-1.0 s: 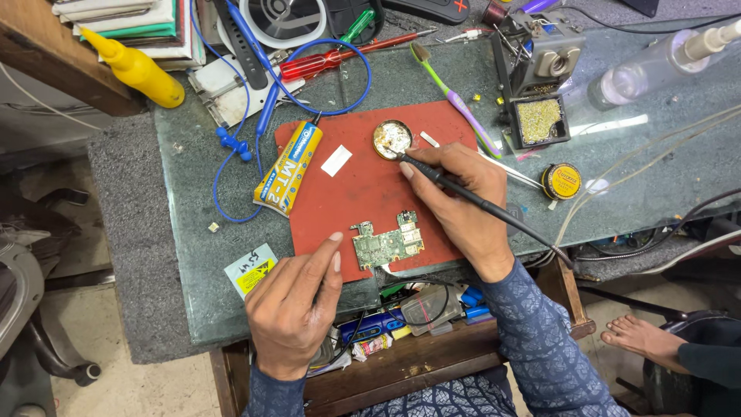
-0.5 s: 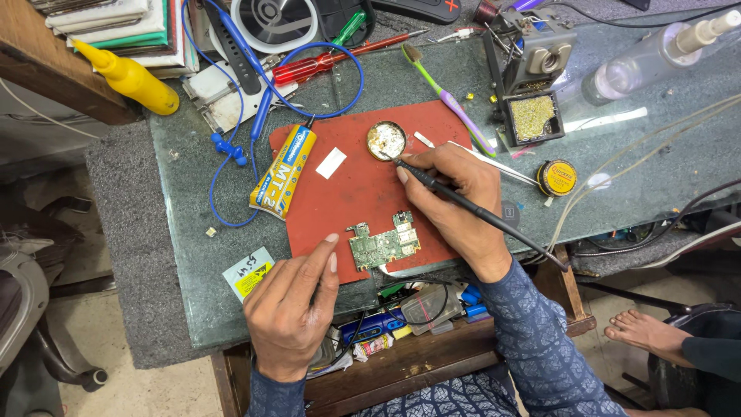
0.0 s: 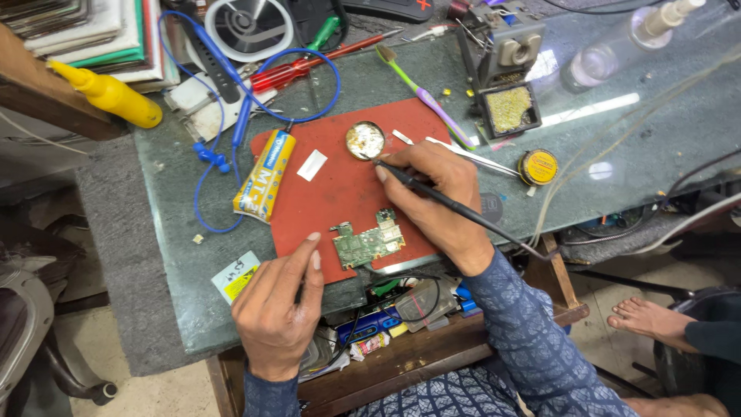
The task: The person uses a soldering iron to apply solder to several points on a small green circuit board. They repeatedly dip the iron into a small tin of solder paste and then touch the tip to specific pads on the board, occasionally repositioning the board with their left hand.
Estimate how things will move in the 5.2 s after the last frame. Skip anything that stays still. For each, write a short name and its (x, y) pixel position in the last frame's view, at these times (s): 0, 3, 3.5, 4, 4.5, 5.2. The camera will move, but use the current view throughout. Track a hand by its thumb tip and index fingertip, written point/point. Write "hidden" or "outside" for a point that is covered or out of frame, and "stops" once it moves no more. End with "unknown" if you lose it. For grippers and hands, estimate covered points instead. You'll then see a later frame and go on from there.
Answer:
black soldering iron: (447, 203) (467, 202) (484, 247) (482, 258) (473, 260) (472, 259)
right hand: (382, 173)/(389, 163) (411, 168)/(406, 162) (427, 221)/(429, 203) (417, 231)/(424, 223) stops

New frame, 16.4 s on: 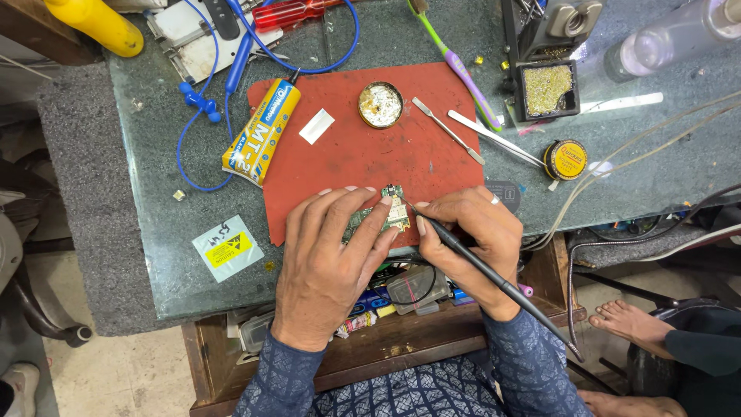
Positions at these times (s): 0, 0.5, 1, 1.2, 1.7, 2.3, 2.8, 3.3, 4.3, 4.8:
black soldering iron: (478, 264) (480, 263) (480, 264) (480, 264) (481, 255) (487, 241) (482, 245) stops

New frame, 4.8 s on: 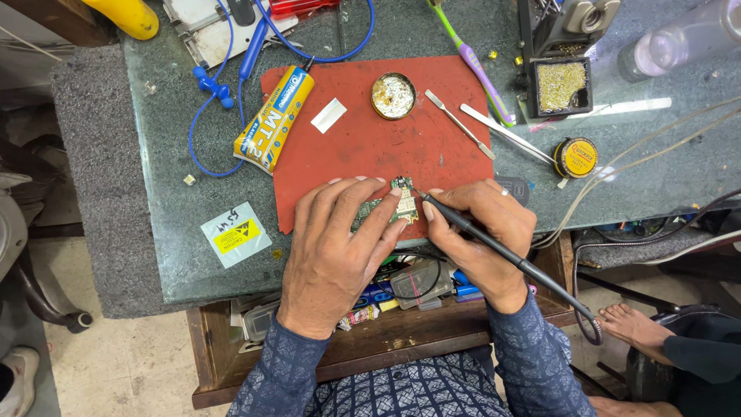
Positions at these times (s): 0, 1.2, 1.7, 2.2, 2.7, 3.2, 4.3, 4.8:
small green circuit board: (380, 208) (380, 209) (380, 209) (381, 209) (381, 210) (382, 211) (372, 166) (378, 161)
left hand: (400, 227)/(395, 195) (399, 227)/(397, 199) (399, 227)/(398, 199) (399, 228)/(398, 200) (399, 229)/(395, 201) (393, 229)/(359, 170) (392, 156)/(390, 107) (373, 213)/(357, 155)
right hand: (428, 207)/(442, 203) (427, 204)/(441, 200) (428, 204)/(441, 199) (428, 204)/(442, 200) (438, 202)/(452, 197) (442, 197)/(455, 191) (453, 200)/(462, 188) (435, 214)/(441, 203)

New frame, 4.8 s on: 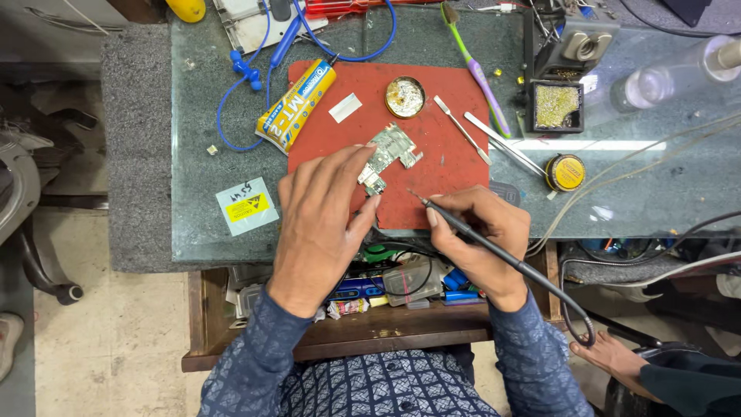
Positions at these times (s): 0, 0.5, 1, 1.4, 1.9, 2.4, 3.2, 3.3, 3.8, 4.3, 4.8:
black soldering iron: (489, 244) (467, 232) stops
left hand: (375, 203)/(368, 145) (355, 192)/(365, 145) (356, 197)/(371, 151) (358, 203)/(373, 168) stops
right hand: (432, 212)/(438, 202) (405, 211)/(415, 205) stops

